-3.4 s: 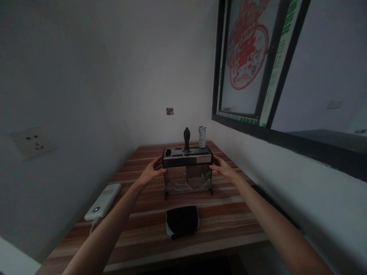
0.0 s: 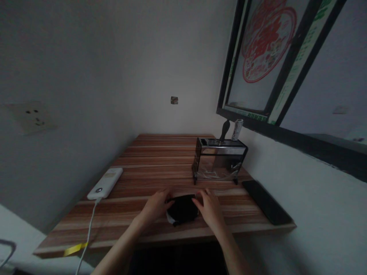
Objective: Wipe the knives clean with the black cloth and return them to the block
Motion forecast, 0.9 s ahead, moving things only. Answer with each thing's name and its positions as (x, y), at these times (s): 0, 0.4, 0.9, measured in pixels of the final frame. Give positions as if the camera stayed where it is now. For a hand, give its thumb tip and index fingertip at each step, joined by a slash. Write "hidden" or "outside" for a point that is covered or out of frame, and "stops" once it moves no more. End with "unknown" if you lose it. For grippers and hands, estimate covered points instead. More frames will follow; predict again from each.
black cloth: (183, 209) (194, 206) (226, 203)
left hand: (171, 201)/(172, 199) (184, 198)/(186, 195) (215, 196)/(216, 192)
right hand: (196, 198)/(197, 196) (205, 194)/(206, 194) (233, 193)/(234, 187)

